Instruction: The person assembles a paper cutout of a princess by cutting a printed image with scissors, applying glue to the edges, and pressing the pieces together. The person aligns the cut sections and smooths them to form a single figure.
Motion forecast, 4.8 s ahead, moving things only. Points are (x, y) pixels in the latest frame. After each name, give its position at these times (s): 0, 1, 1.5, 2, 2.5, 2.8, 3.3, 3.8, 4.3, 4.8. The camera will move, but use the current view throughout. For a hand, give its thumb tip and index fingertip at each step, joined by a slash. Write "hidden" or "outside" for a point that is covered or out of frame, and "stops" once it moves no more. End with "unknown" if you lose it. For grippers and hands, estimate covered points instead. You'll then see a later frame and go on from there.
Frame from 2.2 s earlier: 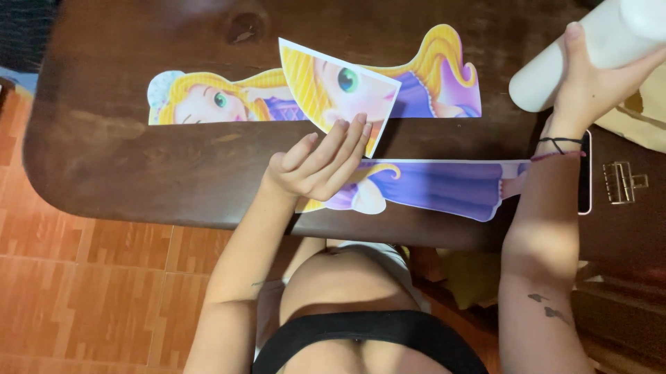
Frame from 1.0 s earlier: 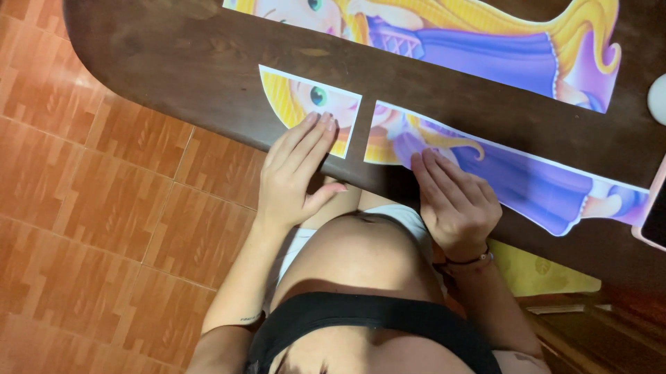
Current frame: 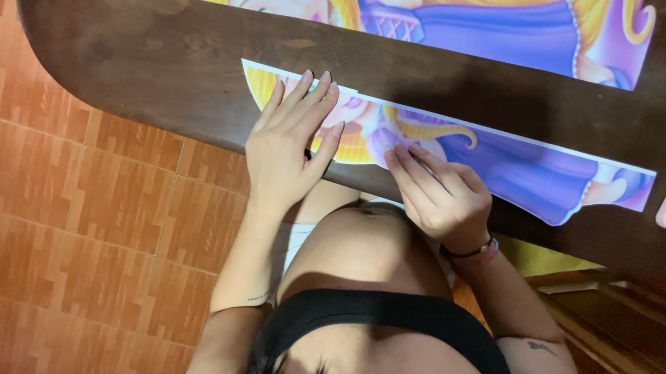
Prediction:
left hand: (343, 123)/(340, 91) (332, 122)/(338, 86) (342, 126)/(339, 89) (324, 140)/(339, 87) (322, 140)/(339, 88) (321, 141)/(339, 88) (341, 129)/(339, 89) stops
right hand: (409, 168)/(390, 159) (359, 179)/(359, 143) stops

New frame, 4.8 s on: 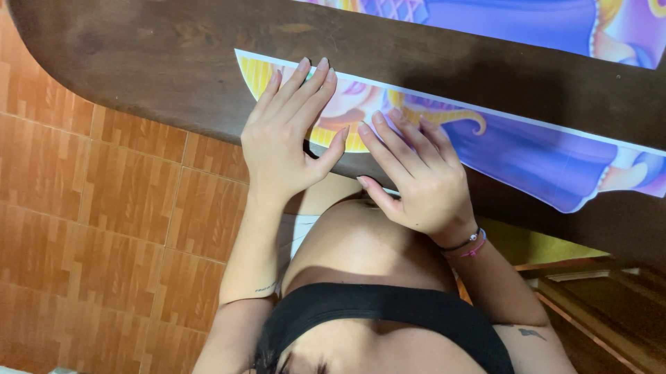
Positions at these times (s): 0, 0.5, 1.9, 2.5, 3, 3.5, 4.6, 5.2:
left hand: (344, 121)/(338, 78) (313, 167)/(322, 130) (359, 198)/(344, 150) (361, 193)/(346, 146) (352, 195)/(319, 147) (388, 196)/(324, 127) (246, 175)/(214, 149) (342, 174)/(308, 107)
right hand: (362, 170)/(364, 129) (358, 179)/(352, 148) (365, 176)/(358, 150) (366, 168)/(368, 130) (466, 161)/(476, 136) (485, 162)/(495, 141) (291, 146)/(365, 67) (559, 225)/(538, 206)

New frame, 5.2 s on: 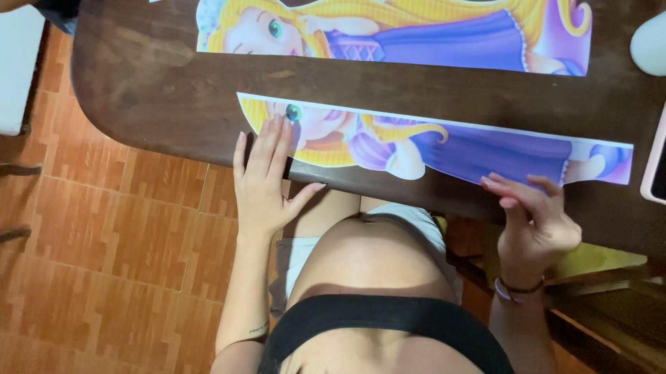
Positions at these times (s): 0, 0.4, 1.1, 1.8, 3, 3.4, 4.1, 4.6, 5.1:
small princess face paper piece: (283, 122) (283, 122) (283, 122) (287, 156) (267, 98) (267, 99) (263, 99) (256, 99) (254, 97)
narrow princess dress paper piece: (473, 152) (473, 152) (473, 152) (485, 157) (457, 130) (456, 131) (453, 127) (445, 126) (442, 126)
left hand: (323, 179)/(289, 126) (345, 179)/(319, 107) (318, 175)/(292, 123) (298, 176)/(298, 157) (259, 143)/(268, 114) (310, 111)/(285, 112) (290, 109)/(271, 86) (298, 107)/(265, 77) (263, 134)/(278, 117)
right hand: (504, 198)/(490, 189) (447, 225)/(436, 213) (455, 244)/(444, 260) (396, 200)/(404, 166) (469, 165)/(474, 138) (470, 164)/(480, 133) (468, 165)/(474, 123) (463, 166)/(475, 125) (407, 167)/(412, 132)

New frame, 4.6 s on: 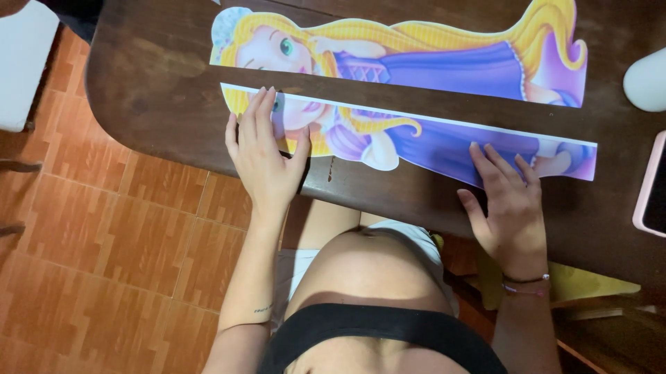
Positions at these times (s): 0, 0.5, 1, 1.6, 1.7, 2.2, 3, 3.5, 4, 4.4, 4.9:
left hand: (305, 123)/(274, 93) (269, 147)/(285, 131) (293, 144)/(289, 129) (292, 143)/(289, 128) (292, 142)/(289, 128) (292, 141)/(289, 127) (303, 144)/(290, 128) (304, 145)/(290, 128) (302, 146)/(289, 127) (268, 145)/(281, 120) (242, 157)/(240, 162)
right hand: (462, 187)/(474, 149) (408, 185)/(413, 152) (313, 185)/(304, 149) (312, 184)/(306, 149) (312, 184)/(307, 149) (313, 183)/(306, 149) (313, 184)/(306, 149) (312, 184)/(306, 148) (314, 182)/(310, 145) (505, 170)/(507, 175) (555, 191)/(562, 180)

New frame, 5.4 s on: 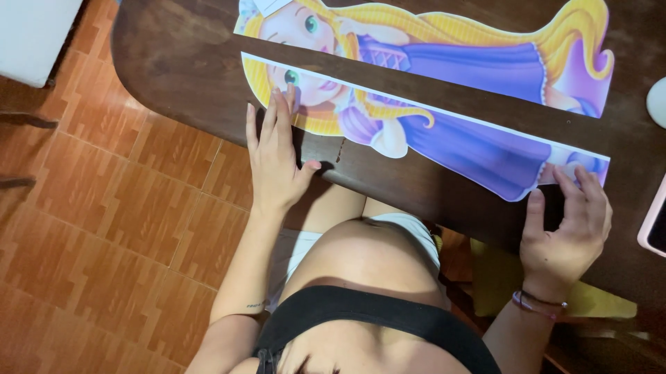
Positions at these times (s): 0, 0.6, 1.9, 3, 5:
large princess cutout with tiara and long hair: (429, 55) (429, 55) (428, 42) (435, 31) outside
left hand: (321, 169)/(280, 94) (173, 152)/(173, 126) (267, 80)/(270, 80) (360, 74)/outside (393, 29)/outside
right hand: (541, 190)/(558, 170) (550, 190)/(567, 173) (515, 87)/(516, 67) (579, 45)/(574, 38) unknown

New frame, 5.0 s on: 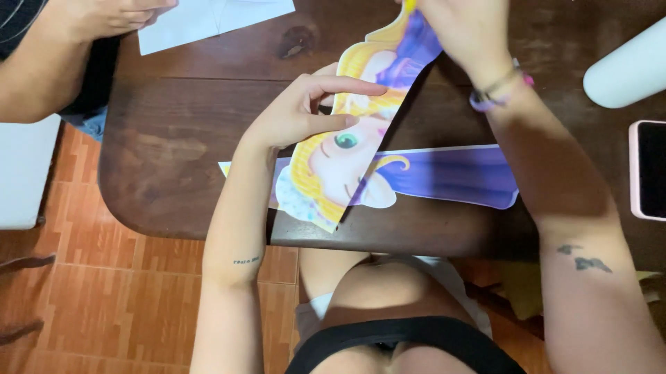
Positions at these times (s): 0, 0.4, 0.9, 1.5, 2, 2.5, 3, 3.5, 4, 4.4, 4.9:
large princess cutout with tiara and long hair: (385, 73) (401, 50) (396, 53) (394, 54) (393, 53) (394, 54) (395, 53) (395, 55) stops
yellow-handled scissors: hidden (443, 152) (424, 168) (421, 169) (422, 166) (423, 165) stops
left hand: (357, 120)/(376, 89) (388, 108)/(397, 83) (403, 116)/(402, 83) (399, 118)/(399, 94) stops

